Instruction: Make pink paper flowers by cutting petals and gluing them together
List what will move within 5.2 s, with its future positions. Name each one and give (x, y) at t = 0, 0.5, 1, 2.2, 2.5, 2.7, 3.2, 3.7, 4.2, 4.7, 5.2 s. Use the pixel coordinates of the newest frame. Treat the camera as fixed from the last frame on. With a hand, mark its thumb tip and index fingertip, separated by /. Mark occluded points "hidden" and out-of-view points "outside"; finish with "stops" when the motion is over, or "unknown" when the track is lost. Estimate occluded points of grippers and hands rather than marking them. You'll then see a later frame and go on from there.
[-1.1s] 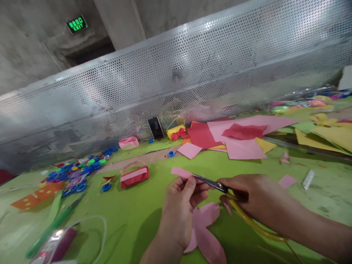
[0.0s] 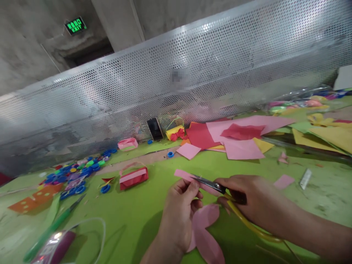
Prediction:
left hand: (198, 182)/(201, 184) (203, 182)/(202, 185) (203, 183)/(203, 187) (193, 180)/(199, 182) (192, 178)/(199, 183) (193, 178)/(200, 183) (192, 178)/(198, 181) (198, 178)/(201, 180) (198, 180)/(202, 181) (204, 184)/(206, 183) (205, 182)/(207, 182)
right hand: (220, 197)/(220, 198) (222, 196)/(218, 196) (221, 195)/(217, 197) (226, 197)/(220, 199) (228, 197)/(222, 202) (224, 197)/(220, 200) (228, 198)/(221, 199) (218, 204)/(206, 181) (217, 200)/(205, 185) (219, 199)/(207, 186) (222, 197)/(207, 185)

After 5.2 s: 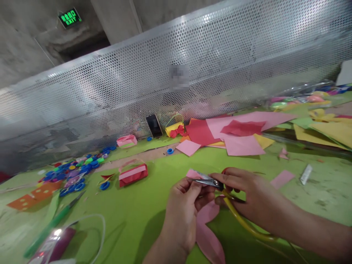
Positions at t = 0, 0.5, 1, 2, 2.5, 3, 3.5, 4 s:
scissors with red and yellow handles: (225, 190) (224, 189) (224, 190) (224, 192) (224, 192) (225, 192) (224, 192) (230, 178)
long pink paper strip: (195, 175) (196, 175) (202, 181) (209, 188) (209, 188) (208, 190) (208, 193) (206, 190)
left hand: (205, 178)/(207, 179) (201, 178)/(207, 179) (201, 179)/(207, 181) (204, 174)/(200, 181) (204, 173)/(200, 180) (202, 174)/(200, 182) (204, 176)/(202, 185) (202, 173)/(204, 182)
right hand: (221, 194)/(207, 181) (220, 193)/(208, 183) (221, 195)/(209, 186) (215, 198)/(212, 193) (217, 199)/(219, 200) (214, 199)/(222, 202) (211, 200)/(221, 203) (216, 190)/(215, 179)

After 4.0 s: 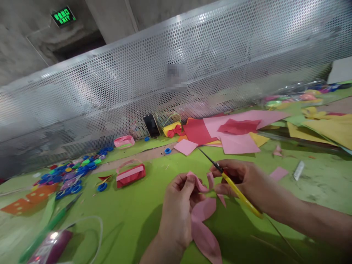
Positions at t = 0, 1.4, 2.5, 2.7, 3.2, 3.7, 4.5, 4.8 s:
scissors with red and yellow handles: (225, 176) (227, 193) (226, 194) (227, 188) (230, 174) (233, 161) (235, 162) (234, 157)
long pink paper strip: (203, 188) (212, 206) (211, 206) (211, 206) (206, 178) (212, 178) (218, 182) (206, 186)
left hand: (198, 172)/(200, 181) (202, 174)/(198, 184) (202, 174)/(199, 184) (202, 174)/(199, 186) (191, 177)/(194, 178) (214, 184)/(207, 188) (220, 196)/(230, 197) (215, 200)/(216, 180)
right hand: (212, 189)/(211, 178) (208, 198)/(220, 211) (209, 202)/(223, 213) unknown

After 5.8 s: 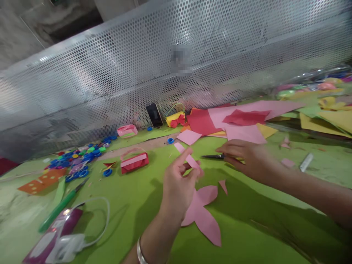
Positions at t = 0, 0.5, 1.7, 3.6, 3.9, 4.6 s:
long pink paper strip: (190, 159) (211, 168) (248, 167) stops
pink four-petal paper flower: (197, 207) (197, 207) (199, 191) (194, 182) stops
dark blue hot glue gun: outside outside outside (235, 187) stops
left hand: (200, 169)/(189, 149) (223, 191)/(217, 161) (202, 186)/(198, 189) (192, 188)/(195, 180) (194, 190)/(198, 181) (195, 190)/(202, 181)
right hand: (226, 154)/(216, 153) (219, 185)/(211, 189) (211, 183)/(204, 184) (238, 202)/(238, 196) (234, 203)/(242, 201) (235, 201)/(244, 201)

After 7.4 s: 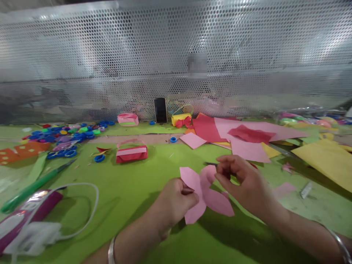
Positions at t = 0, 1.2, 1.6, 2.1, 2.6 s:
pink four-petal paper flower: (203, 194) (202, 195) (201, 195) (204, 206) (211, 186)
left hand: (201, 199)/(206, 193) (205, 201)/(214, 194) (205, 191)/(206, 189) (216, 202)/(213, 202) (180, 163)/(180, 169)
right hand: (218, 174)/(217, 167) (211, 191)/(207, 193) (220, 193)/(209, 199) (210, 188)/(213, 198) (215, 176)/(219, 186)

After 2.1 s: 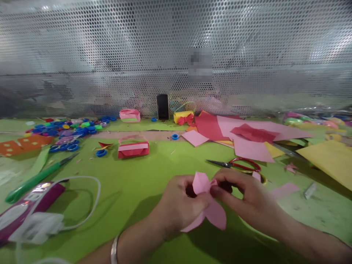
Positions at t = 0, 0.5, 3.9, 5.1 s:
pink four-petal paper flower: (206, 202) (212, 182) (203, 187) (201, 177)
dark blue hot glue gun: hidden hidden (259, 216) outside
left hand: (218, 198)/(215, 198) (182, 159)/(182, 165) (204, 199)/(210, 186) (205, 185)/(200, 184)
right hand: (212, 185)/(215, 195) (217, 173)/(221, 183) (250, 231)/(262, 234) outside

